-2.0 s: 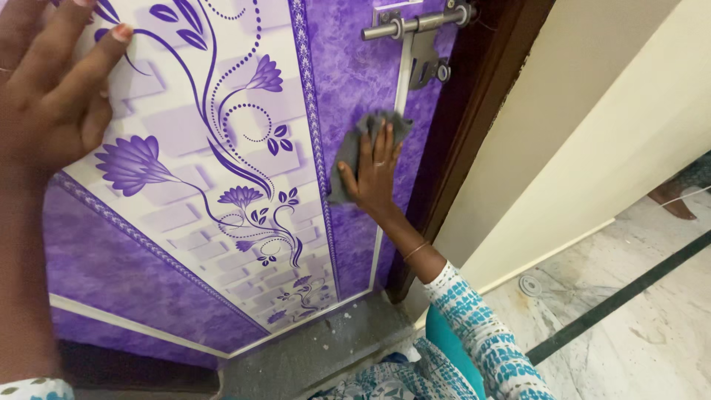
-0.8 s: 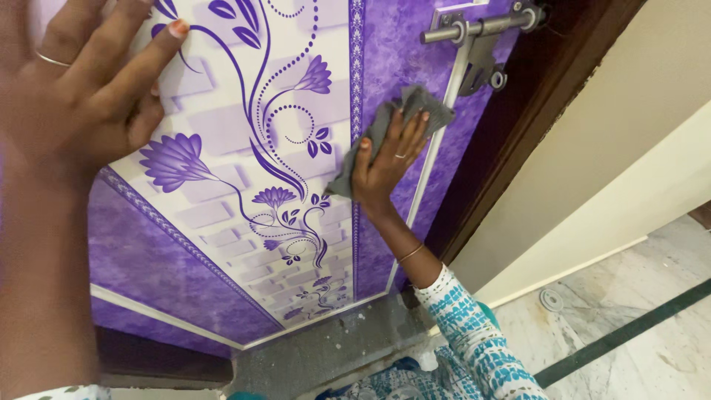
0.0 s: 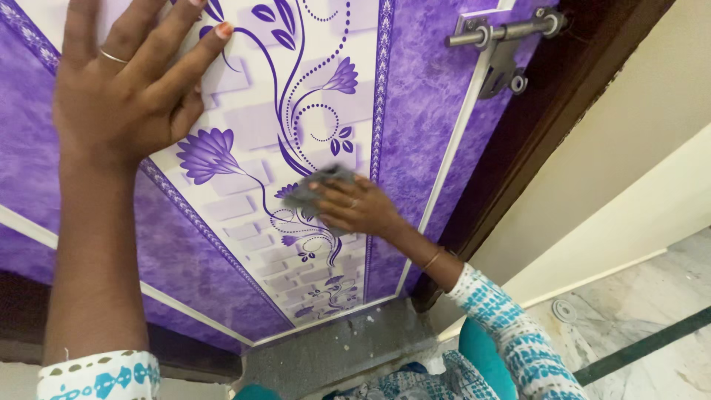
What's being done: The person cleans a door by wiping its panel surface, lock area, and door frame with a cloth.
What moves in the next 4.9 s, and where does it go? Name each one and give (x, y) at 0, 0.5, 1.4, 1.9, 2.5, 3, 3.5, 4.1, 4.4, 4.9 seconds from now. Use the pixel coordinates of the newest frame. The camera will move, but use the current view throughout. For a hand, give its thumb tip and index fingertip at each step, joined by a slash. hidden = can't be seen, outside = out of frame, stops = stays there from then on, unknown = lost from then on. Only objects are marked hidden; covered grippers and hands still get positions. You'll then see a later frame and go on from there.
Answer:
grey cleaning cloth: (322, 194) (381, 152) (411, 150) (309, 142) (312, 187) (407, 138) (200, 251) (437, 132) (431, 132) (204, 167)
left hand: (178, 83)/(210, 43) (188, 74)/(224, 38) (184, 69)/(213, 27) (206, 90)/(209, 39) (212, 93)/(216, 38) (238, 94)/(235, 40) (229, 92)/(235, 34) (225, 161)/(209, 116) (172, 192)/(121, 166) (169, 207)/(125, 180)
right hand: (323, 213)/(308, 202) (356, 157)/(377, 124) (386, 153)/(410, 123) (284, 157)/(294, 120) (308, 207)/(288, 197) (387, 136)/(421, 103) (223, 266)/(184, 263) (415, 134)/(429, 113) (405, 130)/(432, 102) (199, 197)/(166, 175)

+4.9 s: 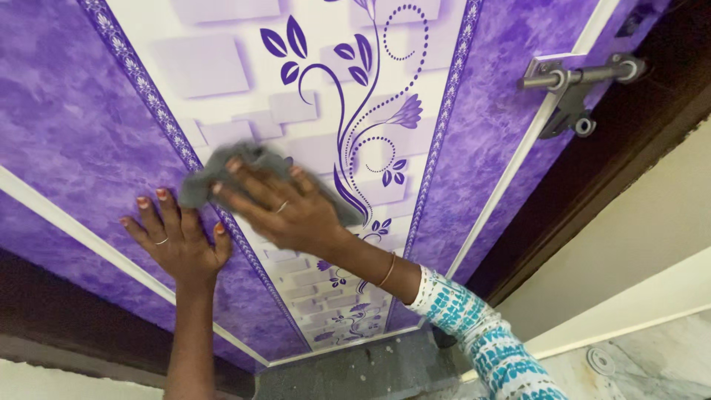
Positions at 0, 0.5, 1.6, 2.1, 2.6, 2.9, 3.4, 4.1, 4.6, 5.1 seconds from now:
grey cleaning cloth: (258, 183) (417, 166) (317, 192) (494, 140) (302, 162) (296, 210) (476, 140) (249, 205) (482, 159) (396, 122)
right hand: (250, 211)/(224, 189) (382, 194)/(382, 158) (297, 221)/(282, 195) (450, 153)/(489, 117) (271, 187)/(268, 147) (283, 238)/(261, 217) (437, 163)/(449, 125) (236, 244)/(211, 218) (435, 180)/(456, 145) (350, 142)/(368, 98)

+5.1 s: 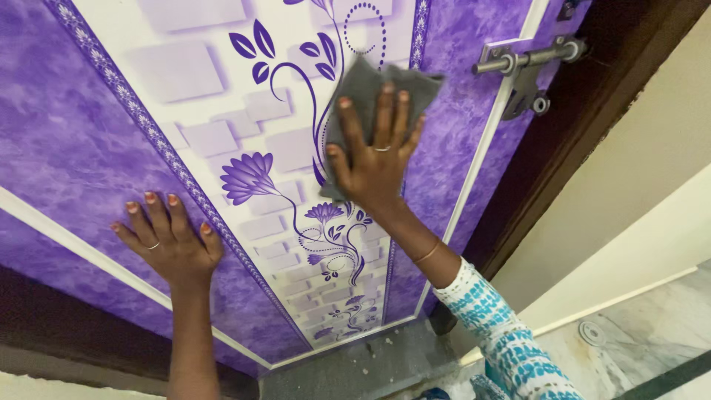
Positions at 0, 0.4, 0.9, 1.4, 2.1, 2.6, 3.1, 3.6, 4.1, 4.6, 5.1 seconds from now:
grey cleaning cloth: (375, 122) (292, 212) (471, 120) (302, 127) (421, 162) (354, 119) (326, 192) (435, 193) (278, 250) (418, 234) (333, 186)
right hand: (332, 143)/(346, 100) (278, 243)/(259, 227) (432, 137)/(455, 102) (259, 154)/(266, 108) (393, 187)/(400, 161) (312, 135)/(334, 92) (316, 219)/(306, 199) (419, 191)/(449, 170) (278, 272)/(262, 253) (392, 249)/(409, 228) (308, 207)/(318, 178)

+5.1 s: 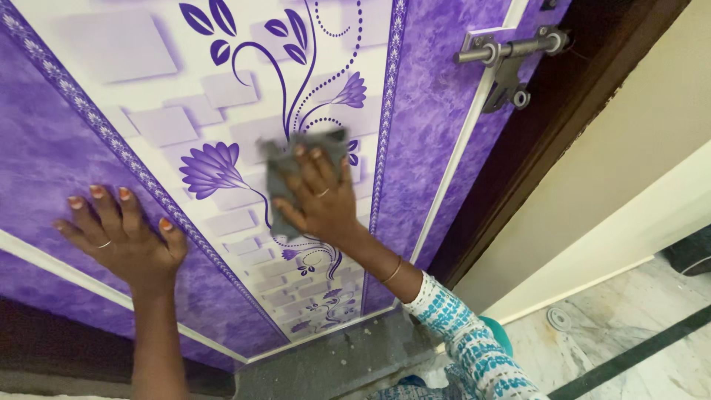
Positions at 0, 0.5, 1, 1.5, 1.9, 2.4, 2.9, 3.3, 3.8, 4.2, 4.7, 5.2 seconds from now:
grey cleaning cloth: (306, 178) (394, 213) (299, 230) (385, 179) (366, 226) (426, 114) (429, 127) (428, 129) (201, 125) (258, 164) (415, 123) (392, 133)
left hand: (161, 220)/(123, 190) (161, 217)/(125, 189) (159, 218)/(123, 191) (161, 216)/(123, 187) (161, 214)/(124, 188) (159, 221)/(120, 190) (159, 219)/(116, 193) (164, 217)/(124, 185) (167, 215)/(128, 183) (157, 213)/(119, 184) (152, 211)/(111, 181) (248, 201)/(217, 176)
right hand: (279, 200)/(289, 169) (368, 226)/(386, 193) (302, 257)/(298, 240) (359, 189)/(389, 153) (360, 244)/(361, 225) (399, 110)/(423, 85) (396, 135)/(428, 95) (384, 135)/(418, 91) (159, 156)/(149, 98) (247, 208)/(221, 172) (379, 137)/(400, 88) (351, 153)/(373, 103)

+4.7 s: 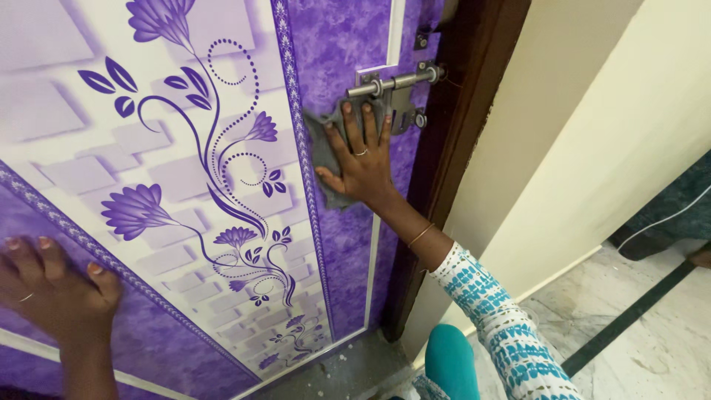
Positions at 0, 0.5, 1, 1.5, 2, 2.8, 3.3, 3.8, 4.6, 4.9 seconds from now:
grey cleaning cloth: (347, 150) (323, 163) (286, 158) (280, 174) (277, 177) (346, 145) (345, 145) (211, 177) (60, 241) (210, 189)
left hand: (93, 267)/(43, 243) (190, 244)/(151, 224) (341, 198)/(316, 148) (324, 188)/(318, 152) (318, 183)/(313, 149) (383, 145)/(391, 110) (387, 143)/(392, 108) (267, 179)/(252, 141) (133, 226)/(78, 199) (262, 188)/(240, 151)
right hand: (316, 166)/(328, 121) (289, 185)/(300, 137) (298, 191)/(286, 150) (460, 283)/(431, 267) (469, 295)/(437, 284) (408, 142)/(416, 123) (380, 175)/(392, 150) (386, 171)/(402, 149) (381, 176)/(398, 153) (379, 178)/(396, 155)

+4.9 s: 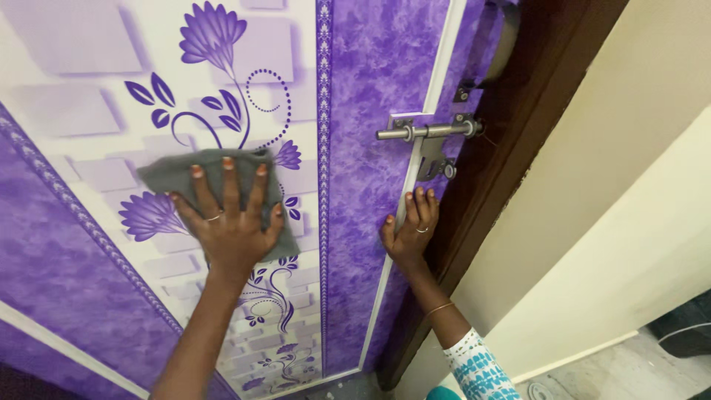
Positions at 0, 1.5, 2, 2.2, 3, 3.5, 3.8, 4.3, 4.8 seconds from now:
grey cleaning cloth: (224, 200) (118, 226) (56, 251) (167, 231) (342, 188) (24, 252) outside (307, 197) (368, 181)
left hand: (274, 206)/(260, 169) (182, 227)/(151, 190) (127, 245)/(66, 222) (222, 231)/(193, 199) (380, 192)/(384, 163) (104, 248)/(55, 216) (79, 244)/(26, 212) (347, 205)/(347, 173) (401, 191)/(410, 161)
right hand: (391, 214)/(410, 195) (392, 220)/(411, 195) (391, 221)/(410, 197) (390, 223)/(409, 197) (388, 229)/(407, 203) stops

